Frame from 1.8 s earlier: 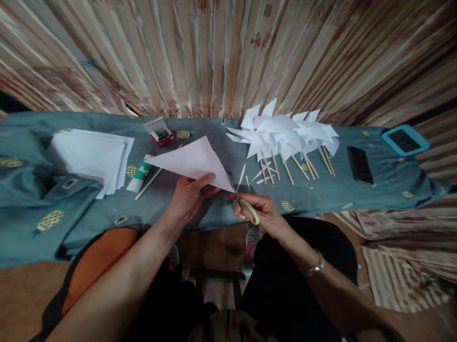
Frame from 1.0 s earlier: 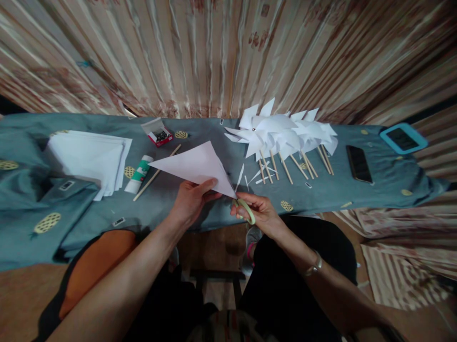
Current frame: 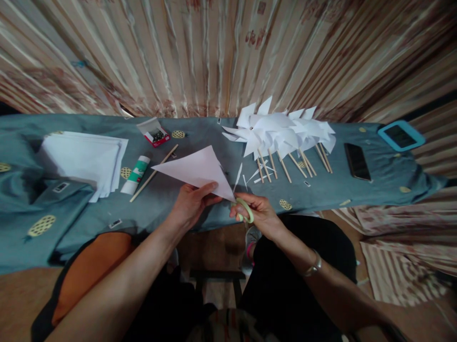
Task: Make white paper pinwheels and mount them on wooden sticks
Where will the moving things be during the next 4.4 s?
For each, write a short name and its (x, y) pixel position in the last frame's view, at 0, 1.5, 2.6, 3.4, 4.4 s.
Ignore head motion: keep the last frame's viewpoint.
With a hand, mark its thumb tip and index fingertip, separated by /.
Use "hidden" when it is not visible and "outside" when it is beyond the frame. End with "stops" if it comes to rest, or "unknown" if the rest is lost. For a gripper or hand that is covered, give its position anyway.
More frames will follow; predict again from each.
white square paper sheet: (200, 170) (202, 172) (206, 177) (196, 172) (216, 188)
green-handled scissors: (239, 204) (241, 204) (241, 204) (256, 178) (263, 179)
left hand: (220, 184)/(215, 181) (222, 189)/(218, 185) (225, 192)/(223, 189) (216, 187)/(213, 184) (204, 197)/(202, 185)
right hand: (235, 207)/(227, 202) (233, 210)/(226, 199) (229, 210)/(225, 198) (259, 187)/(262, 173) (225, 181)/(229, 171)

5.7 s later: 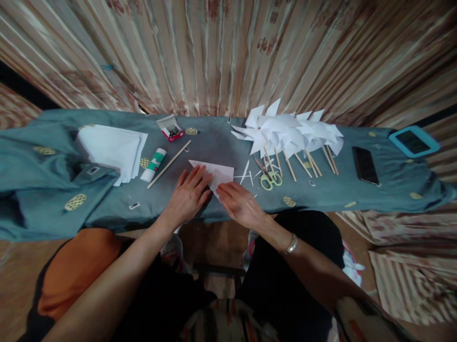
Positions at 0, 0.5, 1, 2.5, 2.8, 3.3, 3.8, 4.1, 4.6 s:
left hand: (209, 191)/(212, 178) (207, 192)/(210, 180) (205, 190)/(209, 179) (206, 186)/(203, 166) (205, 185)/(199, 163) (217, 188)/(193, 153) (214, 186)/(191, 153) (205, 184)/(184, 152) (193, 184)/(191, 161)
right hand: (222, 199)/(212, 194) (221, 206)/(213, 204) (226, 215)/(219, 212) (235, 176)/(231, 165) (230, 168)/(230, 160) (211, 178)/(214, 166) (212, 179)/(213, 167) (218, 175)/(221, 160) (238, 184)/(238, 164)

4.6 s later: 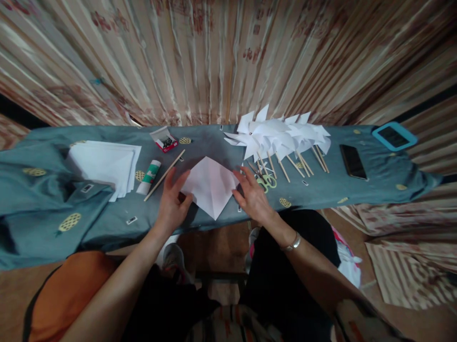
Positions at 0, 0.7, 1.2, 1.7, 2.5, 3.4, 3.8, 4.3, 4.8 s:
left hand: (190, 194)/(187, 171) (197, 207)/(202, 205) (195, 199)/(197, 203) (205, 211)/(216, 196) (220, 222)/(219, 199) (219, 224)/(219, 199) (217, 225)/(219, 199) (214, 225)/(216, 201) (189, 239)/(187, 211)
right hand: (235, 190)/(234, 171) (230, 203)/(226, 203) (227, 189)/(230, 195) (223, 185)/(224, 188) (222, 185)/(224, 188) (220, 192)/(219, 179) (222, 196)/(223, 178) (229, 195)/(231, 176) (241, 192)/(236, 178)

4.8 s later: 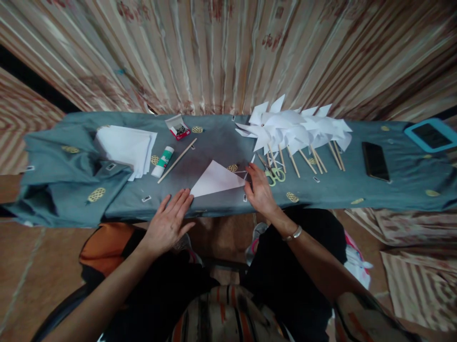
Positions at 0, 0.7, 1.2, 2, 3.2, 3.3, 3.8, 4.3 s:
white square paper sheet: (216, 180) (216, 180) (212, 179) (213, 181) (223, 174) (226, 170) (205, 158) (209, 159)
left hand: (195, 220)/(195, 195) (193, 219)/(190, 197) (191, 217)/(191, 197) (191, 217)/(191, 197) (214, 178)/(219, 188) (216, 175)/(220, 186) (198, 167)/(193, 163) (196, 162)/(193, 157)
right hand: (248, 183)/(244, 168) (247, 179)/(243, 166) (229, 175)/(226, 172) (229, 177)/(229, 179) (246, 173)/(241, 172) (248, 171)/(244, 171) (275, 157)/(272, 153) (270, 177)/(274, 172)

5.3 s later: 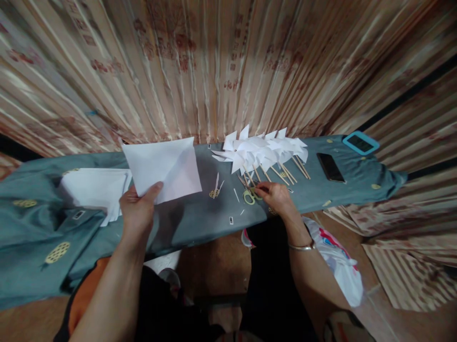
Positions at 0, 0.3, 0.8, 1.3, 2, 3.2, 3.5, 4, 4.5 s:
white square paper sheet: (165, 170) (185, 179) (183, 176) (196, 188) (178, 174) (188, 179) (188, 179) (187, 179) (191, 181)
green-handled scissors: (251, 192) (249, 192) (235, 194) (221, 209) (223, 214) stops
left hand: (165, 184)/(158, 179) (174, 187)/(168, 183) (170, 185)/(165, 178) (181, 189)/(178, 181) (169, 185)/(163, 181) (176, 187)/(171, 183) (176, 188)/(171, 183) (175, 187)/(170, 182) (179, 189)/(175, 184)
right hand: (257, 190)/(256, 189) (251, 197)/(253, 189) (239, 202)/(234, 192) (223, 215)/(219, 208) (224, 224)/(213, 216) (224, 228)/(213, 220) stops

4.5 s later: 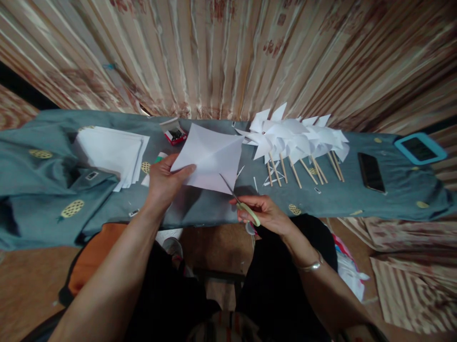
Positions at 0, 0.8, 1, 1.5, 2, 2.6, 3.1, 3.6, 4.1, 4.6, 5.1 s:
white square paper sheet: (210, 159) (211, 159) (212, 159) (215, 163) (219, 165) (220, 166) (221, 168) (201, 160) (229, 205) (232, 208) (242, 163)
green-handled scissors: (239, 201) (238, 201) (238, 201) (239, 200) (240, 201) (240, 200) (242, 200) (265, 194) (260, 182) (260, 183) (275, 169)
left hand: (196, 166)/(191, 159) (197, 167)/(193, 160) (199, 168)/(194, 160) (203, 170)/(199, 161) (206, 171)/(203, 163) (207, 172)/(204, 164) (209, 173)/(205, 164) (193, 173)/(188, 166) (213, 203)/(213, 194) (215, 204)/(215, 197) (226, 193)/(217, 165)
right hand: (236, 217)/(229, 205) (236, 214)/(230, 205) (236, 215)/(230, 205) (235, 213)/(230, 206) (235, 211)/(236, 209) (235, 211)/(242, 212) (234, 214)/(237, 209) (265, 206)/(255, 195) (251, 194)/(255, 171) (252, 195)/(253, 175) (259, 176)/(264, 166)

